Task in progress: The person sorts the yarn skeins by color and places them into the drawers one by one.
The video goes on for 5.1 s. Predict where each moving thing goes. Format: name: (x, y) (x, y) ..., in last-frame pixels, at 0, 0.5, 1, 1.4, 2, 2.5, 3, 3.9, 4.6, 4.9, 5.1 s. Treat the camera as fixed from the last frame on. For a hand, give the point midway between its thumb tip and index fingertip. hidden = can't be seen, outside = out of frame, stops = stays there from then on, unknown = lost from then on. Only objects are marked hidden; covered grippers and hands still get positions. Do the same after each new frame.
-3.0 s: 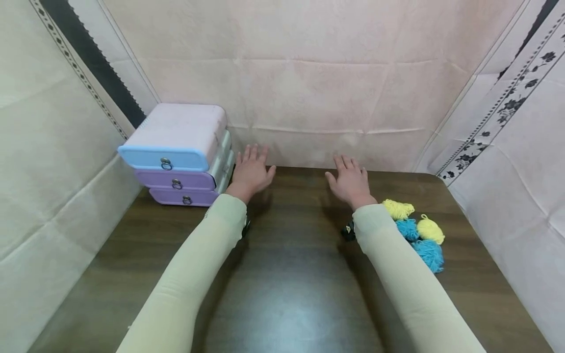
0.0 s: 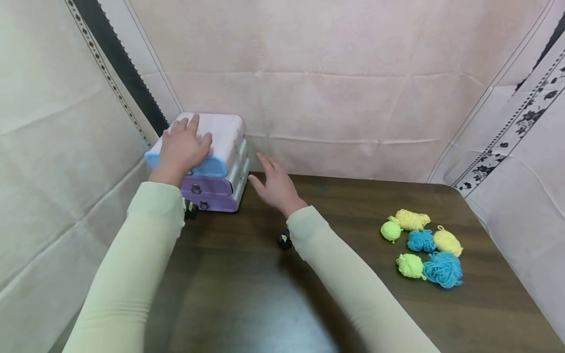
pastel three-drawer organizer: (203, 160) (203, 160) (203, 160) (203, 160) (203, 158) (202, 157) (204, 157) (223, 148) (251, 151) (257, 151) (265, 152)
blue drawer with ring pull: (191, 169) (191, 169) (191, 169) (191, 169) (191, 164) (190, 163) (193, 163) (215, 157) (246, 159) (253, 159) (261, 160)
left hand: (203, 121) (173, 124) (158, 130) (153, 134) (154, 134) (156, 139) (156, 139) (170, 128) (198, 130) (206, 131) (215, 132)
right hand: (252, 164) (242, 163) (231, 161) (223, 160) (215, 157) (215, 155) (216, 156) (240, 147) (270, 149) (277, 149) (285, 151)

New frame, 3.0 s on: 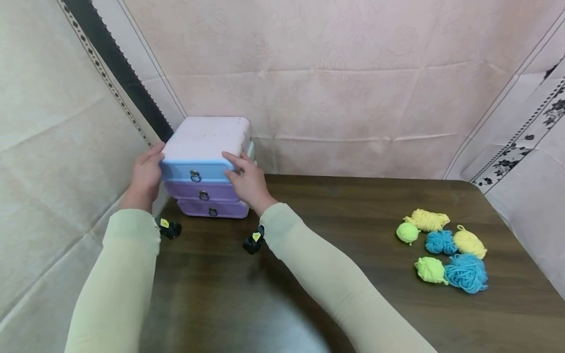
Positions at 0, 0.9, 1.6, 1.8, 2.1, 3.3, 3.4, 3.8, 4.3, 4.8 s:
pastel three-drawer organizer: (208, 164) (227, 154) (256, 156) (263, 156) (271, 157) (306, 165) (309, 164) (320, 166) (332, 167) (341, 169)
blue drawer with ring pull: (197, 171) (219, 165) (252, 166) (259, 165) (268, 166) (304, 173) (307, 172) (318, 175) (331, 176) (340, 177)
left hand: (159, 146) (172, 134) (201, 136) (210, 136) (219, 136) (255, 145) (258, 145) (270, 148) (283, 150) (295, 151)
right hand: (221, 161) (245, 152) (277, 153) (285, 153) (293, 154) (330, 160) (333, 161) (345, 164) (358, 164) (370, 165)

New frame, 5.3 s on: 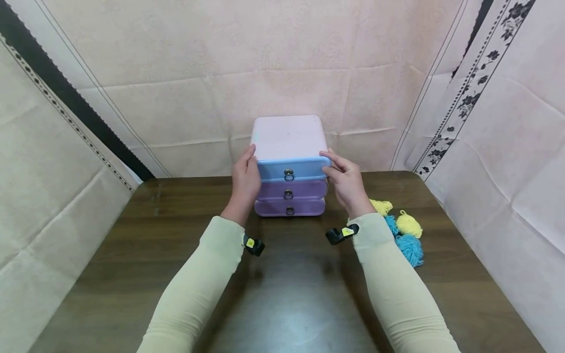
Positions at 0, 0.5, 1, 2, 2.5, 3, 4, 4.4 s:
left hand: (252, 149) (255, 147) (249, 150) (257, 140) (262, 142) stops
right hand: (319, 159) (323, 158) (323, 159) (325, 162) (303, 169) (285, 175) stops

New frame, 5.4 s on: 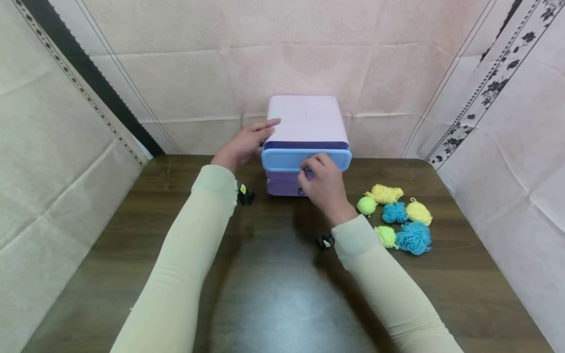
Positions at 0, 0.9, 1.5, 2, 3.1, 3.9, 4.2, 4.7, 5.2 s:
right hand: (300, 170) (302, 178) (303, 182) (301, 185) (310, 196) (328, 207) (332, 210) (338, 212) (344, 213)

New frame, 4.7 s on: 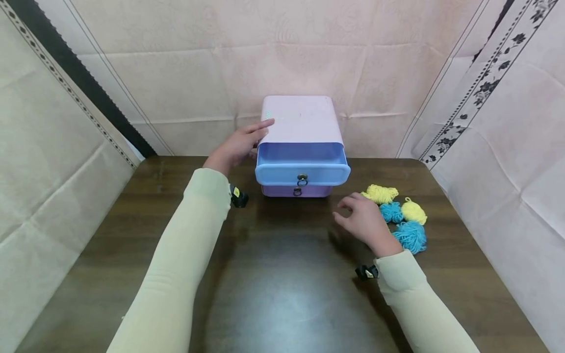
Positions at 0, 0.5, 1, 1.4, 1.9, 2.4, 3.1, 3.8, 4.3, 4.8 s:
lime green yarn skein: (383, 237) (383, 237) (383, 237) (383, 237) (383, 237) (375, 234) (371, 226) (368, 211) (370, 201) (368, 194)
right hand: (334, 213) (340, 214) (347, 219) (351, 227) (360, 234) (365, 239) (363, 230) (359, 212) (358, 201) (357, 195)

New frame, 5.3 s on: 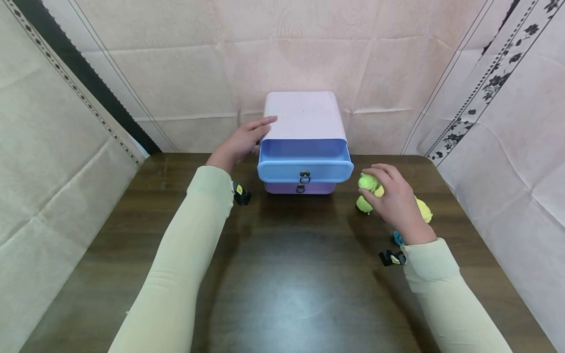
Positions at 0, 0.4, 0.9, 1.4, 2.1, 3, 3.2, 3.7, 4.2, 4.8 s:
lime green yarn skein: (368, 182) (368, 175) (368, 166) (368, 156) (362, 149) (351, 146) (347, 148) (337, 154) (319, 158) (319, 158)
right hand: (361, 182) (362, 173) (360, 163) (360, 153) (355, 146) (344, 143) (340, 144) (334, 146) (335, 148) (347, 148)

